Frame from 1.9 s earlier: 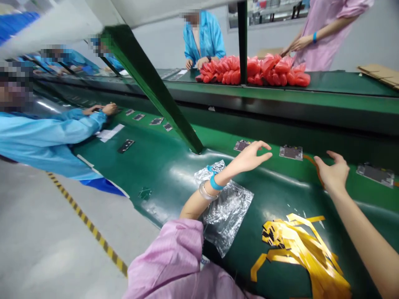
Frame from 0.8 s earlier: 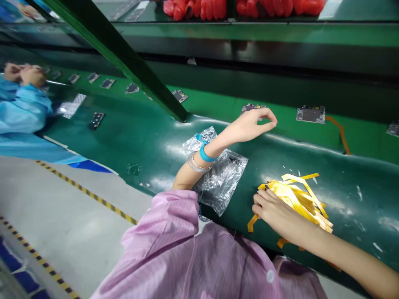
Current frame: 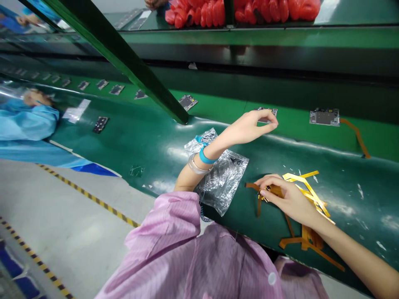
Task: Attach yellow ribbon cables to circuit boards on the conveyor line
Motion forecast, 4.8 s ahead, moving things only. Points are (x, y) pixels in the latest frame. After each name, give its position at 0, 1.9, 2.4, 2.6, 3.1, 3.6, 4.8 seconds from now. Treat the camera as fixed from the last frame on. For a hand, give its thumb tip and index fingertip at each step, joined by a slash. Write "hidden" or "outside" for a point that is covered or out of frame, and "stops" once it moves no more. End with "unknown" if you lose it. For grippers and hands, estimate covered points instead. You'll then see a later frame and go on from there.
small grey circuit board: (188, 102) (188, 102) (188, 102) (188, 102) (228, 102) (360, 180) (324, 191)
yellow ribbon cable: (269, 190) hidden hidden (372, 183) (380, 189) (393, 198) (359, 201)
left hand: (277, 125)/(278, 127) (269, 60)/(271, 63) (213, 96)/(207, 94) (221, 104)/(218, 99) (234, 103)/(230, 99) (335, 196)/(320, 187) (325, 210)/(316, 203)

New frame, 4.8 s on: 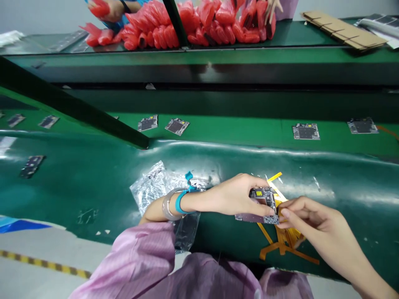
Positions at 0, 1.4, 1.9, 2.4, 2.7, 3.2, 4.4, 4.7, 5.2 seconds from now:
small grey circuit board: (260, 206) (347, 122) stops
yellow ribbon cable: (284, 212) (275, 129) stops
small grey circuit board: (148, 123) hidden (166, 124) (221, 169) (252, 200) (258, 192) (250, 204) stops
yellow ribbon cable: hidden hidden hidden (275, 174) (285, 201) (284, 206) (272, 209) (274, 210) (273, 205)
left hand: (277, 216)/(272, 210) (181, 115)/(175, 110) (178, 124)/(172, 118) (259, 160)/(244, 154) (276, 197)/(253, 189) (275, 188)/(261, 188) (271, 213)/(273, 201) (270, 214)/(273, 202) (270, 213)/(271, 199)
right hand: (280, 214)/(284, 222) (278, 115)/(279, 118) (248, 195)/(249, 196) (278, 180)/(276, 178) (281, 197)/(281, 196) (278, 197)/(276, 195) (272, 209)/(276, 221) (271, 211)/(276, 223) (269, 209)/(270, 217)

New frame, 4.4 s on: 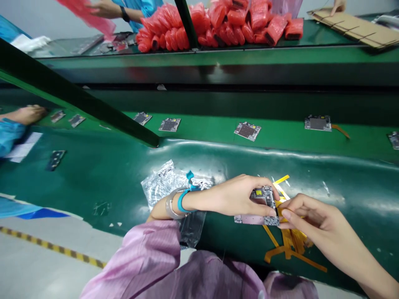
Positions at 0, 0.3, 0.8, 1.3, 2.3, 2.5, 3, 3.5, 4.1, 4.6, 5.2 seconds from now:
small grey circuit board: (259, 207) (260, 208) (260, 205) (260, 204) (255, 203) (255, 199) (246, 173) (258, 125) stops
yellow ribbon cable: (286, 213) (287, 214) (286, 210) (282, 206) (277, 200) (281, 203) (274, 172) (269, 138) (283, 139) stops
small grey circuit board: (142, 118) (142, 118) (142, 118) (142, 118) (142, 118) (142, 118) (142, 118) (185, 121) (200, 119) (234, 145) (258, 189)
yellow ribbon cable: hidden hidden hidden hidden hidden hidden hidden hidden hidden (281, 185) (292, 195)
left hand: (279, 217)/(281, 205) (277, 217)/(281, 205) (278, 216)/(279, 202) (279, 215)/(277, 202) (273, 212)/(267, 203) (272, 204)/(266, 198) (257, 158)/(257, 142) (197, 121)/(192, 118) (203, 126)/(195, 115) (243, 146)/(238, 135) (267, 188)/(260, 184)
right hand: (280, 212)/(283, 224) (279, 214)/(284, 226) (277, 212)/(278, 220) (276, 214)/(278, 223) (269, 212)/(274, 222) (288, 191)/(272, 203) (261, 172)/(262, 171) (274, 141)/(274, 140) (247, 210)/(245, 212) (273, 186)/(275, 182) (282, 185)/(282, 185)

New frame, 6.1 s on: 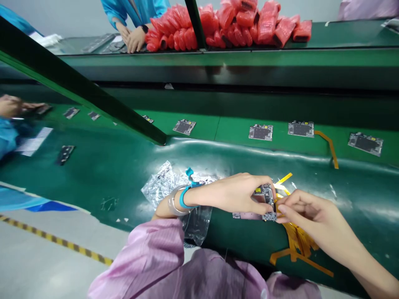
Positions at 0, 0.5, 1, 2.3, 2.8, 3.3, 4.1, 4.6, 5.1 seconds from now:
small grey circuit board: (259, 204) (258, 206) (259, 205) (253, 122) stops
yellow ribbon cable: (283, 206) (282, 207) (281, 206) (270, 138) stops
small grey circuit board: (147, 120) (147, 120) (147, 120) (147, 120) (147, 120) (199, 129) (271, 178) (274, 186) (260, 201)
yellow ribbon cable: (299, 256) (299, 256) (299, 256) (299, 256) (299, 256) (277, 261) (300, 183) (307, 199) (287, 202)
left hand: (271, 211)/(273, 201) (271, 213)/(273, 203) (273, 212)/(274, 203) (192, 115)/(187, 112) (190, 124)/(186, 116) (194, 127)/(190, 115) (275, 180)/(255, 177) (284, 187)/(273, 184) (280, 207)/(271, 200)
right hand: (277, 211)/(282, 216) (276, 211)/(281, 218) (275, 213)/(280, 216) (266, 123)/(270, 120) (290, 197)/(287, 197) (286, 254)/(284, 264) (288, 183)/(288, 182) (292, 193)/(292, 189) (286, 205)/(294, 217)

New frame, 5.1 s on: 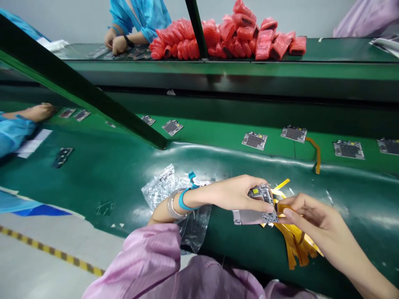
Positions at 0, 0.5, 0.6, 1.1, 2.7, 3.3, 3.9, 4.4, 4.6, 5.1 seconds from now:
small grey circuit board: (257, 206) (256, 210) (256, 211) (255, 200) (264, 130) stops
yellow ribbon cable: (284, 208) (281, 214) (281, 215) (281, 204) (338, 147) stops
small grey circuit board: (148, 120) (148, 120) (148, 120) (148, 120) (148, 120) (178, 128) (271, 199) (267, 200) (263, 203) (260, 208)
yellow ribbon cable: hidden hidden hidden hidden hidden hidden (306, 200) (313, 209) (294, 205) (287, 212)
left hand: (278, 213)/(269, 206) (275, 219)/(267, 211) (275, 219)/(267, 211) (276, 205)/(261, 201) (188, 131)/(186, 124) (191, 132)/(183, 128) (275, 199)/(254, 194) (282, 194)/(272, 187) (279, 203)/(272, 195) (274, 212)/(275, 203)
right hand: (283, 211)/(290, 223) (278, 218)/(288, 229) (277, 218)/(286, 229) (281, 199)/(273, 206) (267, 219)/(261, 210) (263, 197)/(263, 200) (284, 190)/(283, 193) (296, 204)/(292, 201) (287, 205)/(288, 217) (277, 215)/(278, 226)

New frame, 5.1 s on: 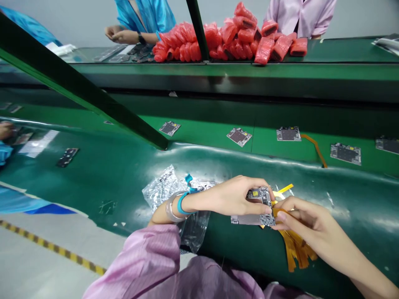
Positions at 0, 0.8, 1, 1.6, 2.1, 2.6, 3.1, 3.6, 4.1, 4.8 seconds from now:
small grey circuit board: (256, 208) (225, 153) (218, 127) (230, 129) stops
yellow ribbon cable: (282, 212) (248, 161) (233, 144) (245, 142) stops
small grey circuit board: (170, 128) (170, 128) (170, 128) (170, 128) (190, 132) (200, 125) (270, 191) (270, 198) (257, 195) (255, 204)
yellow ribbon cable: hidden hidden hidden hidden hidden (265, 201) (300, 194) (298, 195) (300, 205) (282, 211)
left hand: (273, 213)/(274, 204) (221, 123)/(220, 128) (198, 121)/(197, 123) (202, 127)/(203, 129) (187, 140)/(200, 126) (207, 126)/(205, 123) (269, 197)/(260, 186) (271, 206)/(267, 197) (280, 199)/(267, 193) (276, 214)/(266, 207)
right hand: (276, 215)/(277, 227) (236, 150)/(238, 150) (228, 126)/(230, 123) (257, 205)/(257, 207) (262, 201)/(263, 202) (262, 200)/(264, 205) (289, 195)/(293, 191) (292, 196)/(294, 195) (300, 204)/(295, 210) (282, 209)/(283, 221)

